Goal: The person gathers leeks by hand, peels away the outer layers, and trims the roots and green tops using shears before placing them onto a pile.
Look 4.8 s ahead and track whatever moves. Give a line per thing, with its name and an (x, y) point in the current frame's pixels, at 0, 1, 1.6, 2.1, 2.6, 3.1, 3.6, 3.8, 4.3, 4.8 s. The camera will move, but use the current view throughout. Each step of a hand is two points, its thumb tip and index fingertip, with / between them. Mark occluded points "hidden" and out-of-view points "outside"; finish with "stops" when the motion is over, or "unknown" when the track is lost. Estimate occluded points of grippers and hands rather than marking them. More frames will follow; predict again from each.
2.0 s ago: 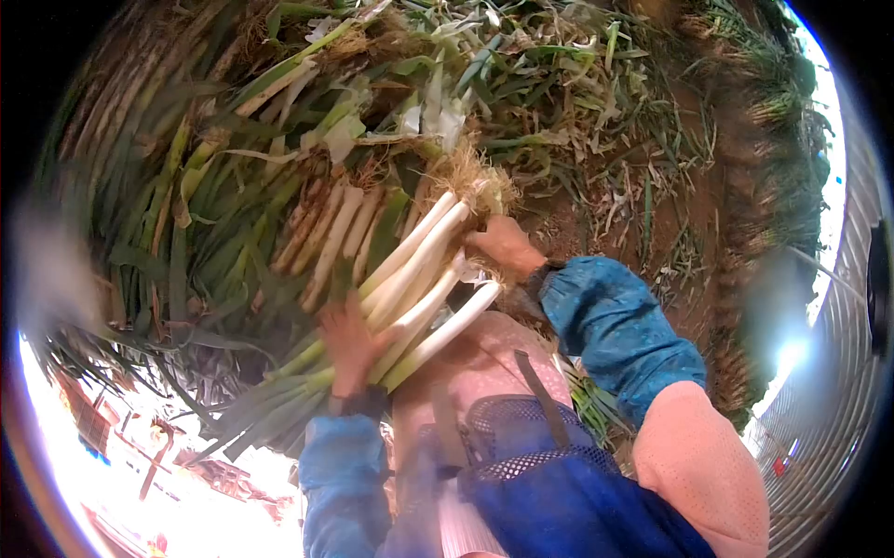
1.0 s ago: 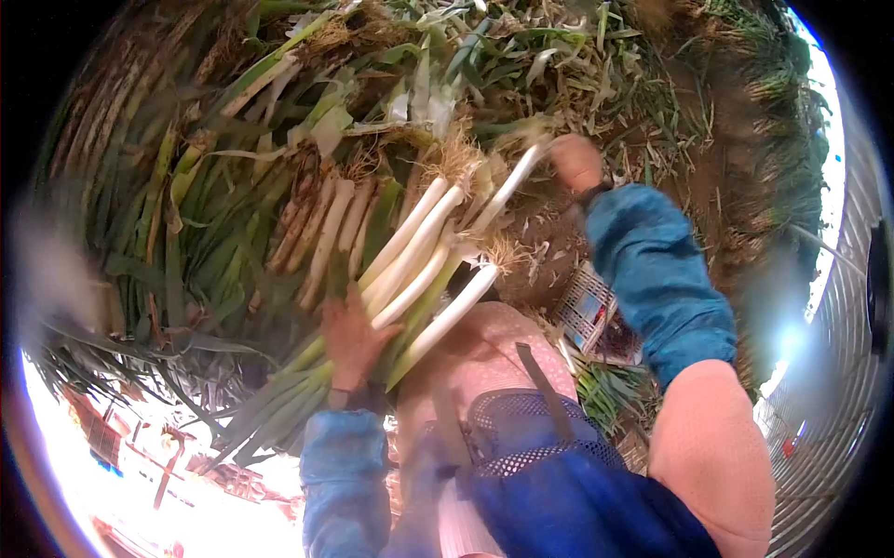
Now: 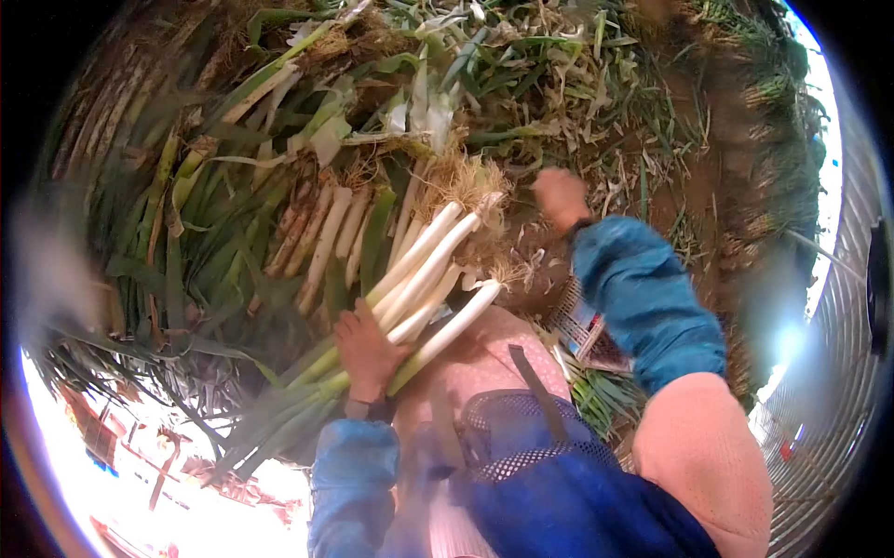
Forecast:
bunch of peeled leeks: (391, 321) (396, 324) (401, 326) (406, 325) (408, 332) (408, 336) (412, 338) (414, 339) (417, 349) (406, 361)
left hand: (409, 343)/(358, 299) (416, 335)/(377, 310) (425, 344)/(379, 314) (430, 349)/(382, 316) (430, 354)/(389, 322) (430, 353)/(388, 321) (436, 359)/(394, 328) (434, 355)/(393, 323) (443, 323)/(411, 291) (445, 336)/(412, 305)
right hand: (543, 193)/(548, 189) (482, 167)/(488, 167) (480, 151)/(480, 147) (450, 152)/(445, 146) (412, 251)/(401, 246) (530, 90)/(525, 85) (410, 291)/(421, 269) (413, 303)/(429, 278) (398, 294)/(379, 277) (400, 291)/(387, 287)

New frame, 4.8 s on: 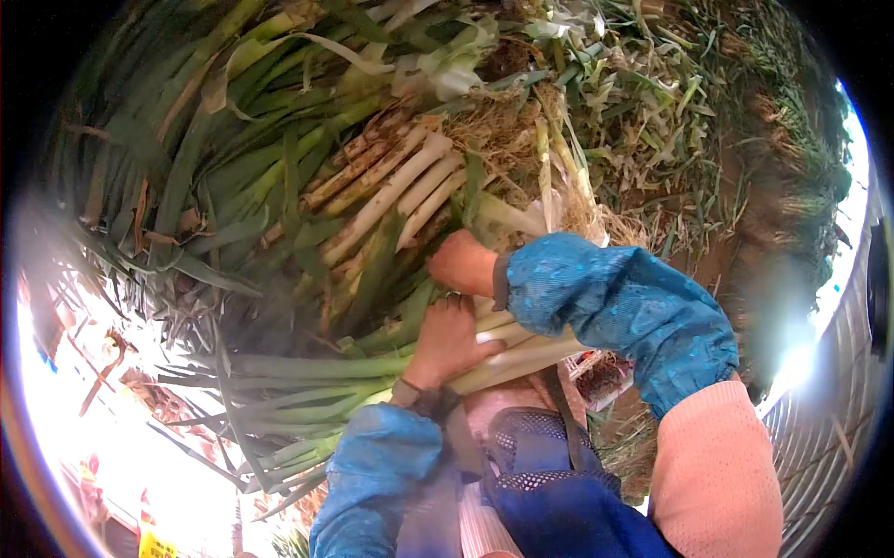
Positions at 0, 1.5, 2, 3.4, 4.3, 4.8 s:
bunch of peeled leeks: (440, 356) (473, 326) (477, 328) (478, 330) stops
left hand: (499, 343)/(470, 298) (499, 323)/(467, 281) (496, 313)/(468, 294) (499, 308)/(467, 298) (503, 315)/(472, 305) (501, 324)/(468, 308)
right hand: (453, 275)/(438, 265) (528, 256)/(534, 246) (583, 203)/(598, 183) (634, 197)/(643, 197) (559, 251)/(566, 249) (665, 188)/(669, 183)

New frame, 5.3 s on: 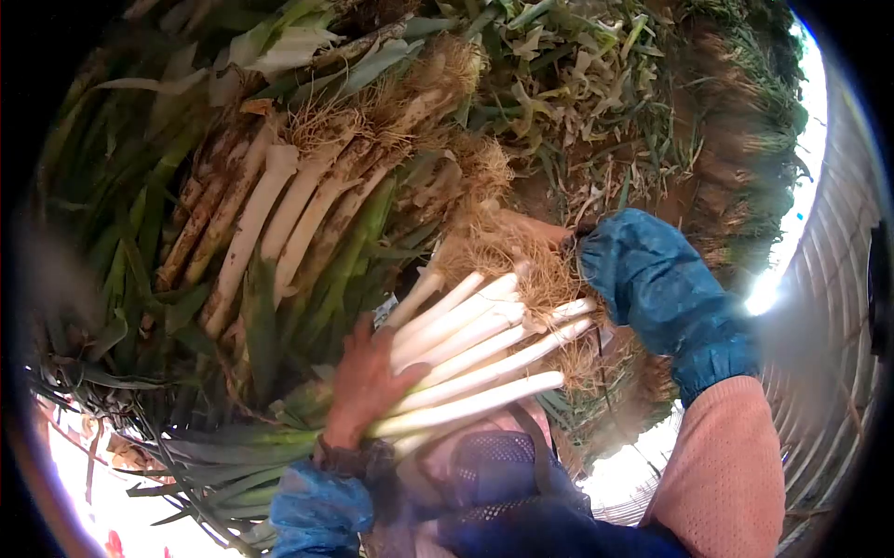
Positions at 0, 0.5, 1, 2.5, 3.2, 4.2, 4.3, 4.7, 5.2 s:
bunch of peeled leeks: (405, 379) (418, 387) (413, 398) (325, 459) (355, 437) (307, 534) (303, 508) (308, 492) (326, 499)
dry brown leaf strip: hidden hidden hidden (262, 403) (287, 402) (238, 552) (244, 514) (237, 495) (267, 516)
left hand: (421, 363)/(386, 324) (440, 378)/(399, 357) (441, 379)/(402, 356) (347, 511)/(347, 500) (369, 473)/(367, 443) (338, 539)/(322, 521) (336, 534)/(320, 515) (344, 540)/(331, 519) (400, 509)/(392, 481)
right hand: (508, 231)/(488, 216) (621, 173)/(624, 171) (590, 154)/(596, 148) (397, 449)/(411, 404) (458, 442)/(443, 384) outside/(416, 521) (440, 520)/(420, 475) (438, 493)/(416, 431) (418, 548)/(398, 502)

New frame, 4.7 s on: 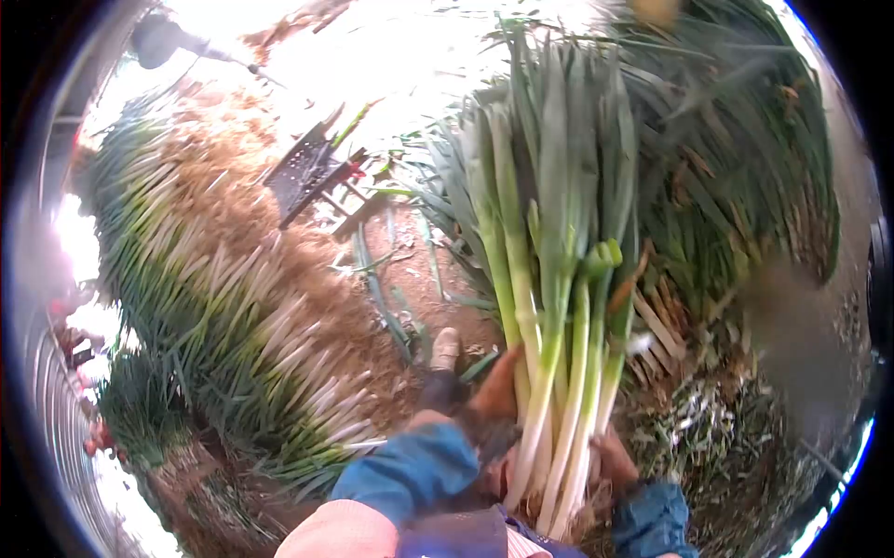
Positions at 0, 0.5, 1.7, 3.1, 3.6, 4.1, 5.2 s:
bunch of peeled leeks: (559, 321) (554, 324) (323, 492) (164, 233) (171, 237) (165, 240) (181, 220)
single leek: hidden hidden hidden hidden (139, 243) (131, 242) (155, 235)
dry brown leaf strip: (629, 283) (615, 301) (212, 496) hidden hidden hidden (105, 266)
left hand: (519, 344)/(548, 340) (490, 401)/(527, 395) (227, 414)/(248, 399) (127, 249)/(124, 258) (135, 246)/(133, 254) (129, 251)/(133, 253) (152, 250)/(155, 251)
right hand: (588, 441)/(580, 416) (590, 439)/(580, 413) (233, 495)/(242, 467) (129, 213)/(117, 205) (124, 226)/(114, 222) (123, 226)/(114, 220) (121, 232)/(120, 232)

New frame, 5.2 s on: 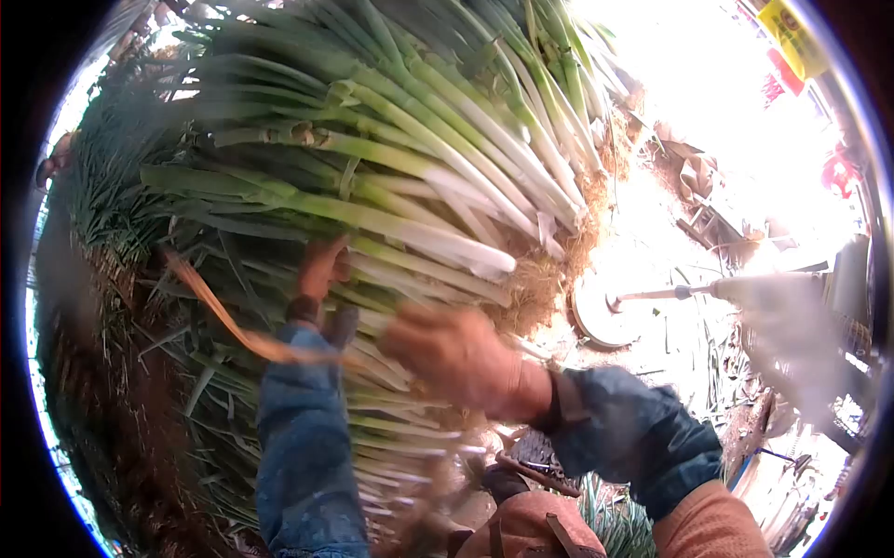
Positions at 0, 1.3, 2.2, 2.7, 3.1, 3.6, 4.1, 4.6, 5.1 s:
single leek: (377, 223) (352, 328) (360, 349) (356, 318) (395, 372) hidden hidden hidden hidden
small dark folding stool: (539, 460) (539, 460) (539, 460) (539, 460) (557, 441) (552, 445) outside (487, 533) (510, 502)
left hand: (346, 246)/(345, 238) (363, 364)/(395, 360) (391, 352)/(393, 362) (355, 289)/(368, 298) (356, 364)/(360, 359) (393, 552)/(403, 547) outside outside outside
right hand: (402, 354)/(397, 341) (452, 427)/(451, 403) (465, 504)/(464, 505) (565, 508)/(558, 501) (599, 467)/(596, 447) (559, 481)/(568, 474) outside (501, 553)/(490, 542) (543, 524)/(538, 516)

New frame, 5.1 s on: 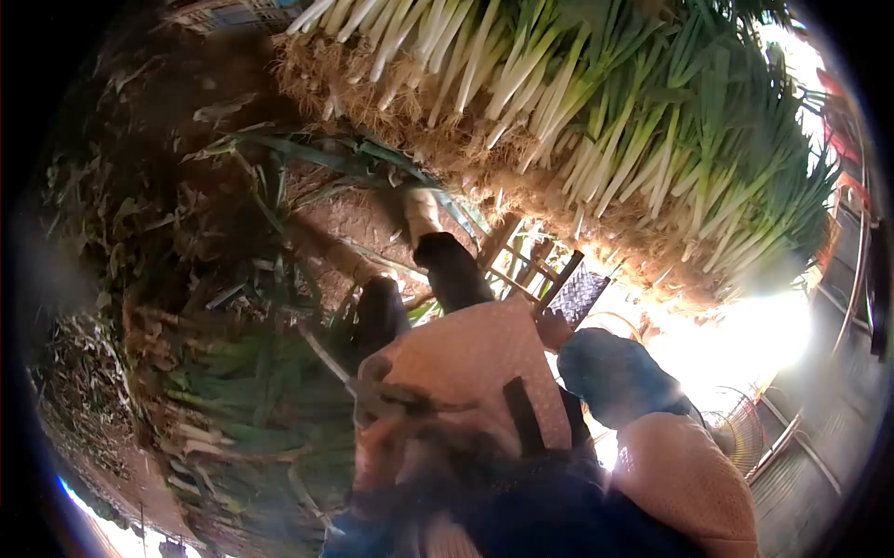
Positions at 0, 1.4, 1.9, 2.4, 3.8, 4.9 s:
metal trimming tool: (366, 398) (364, 258) (331, 237) (313, 267) (276, 446) (292, 418)
left hand: (414, 419)/(397, 372) (354, 279)/(387, 248) (326, 264)/(346, 227) (313, 273)/(294, 237) (311, 451)/(295, 445) (385, 428)/(370, 420)
right hand: (531, 332)/(530, 320) (470, 285)/(470, 280) (460, 248)/(457, 242) (464, 196)/(458, 188) (299, 449)/(298, 442) (323, 415)/(313, 412)

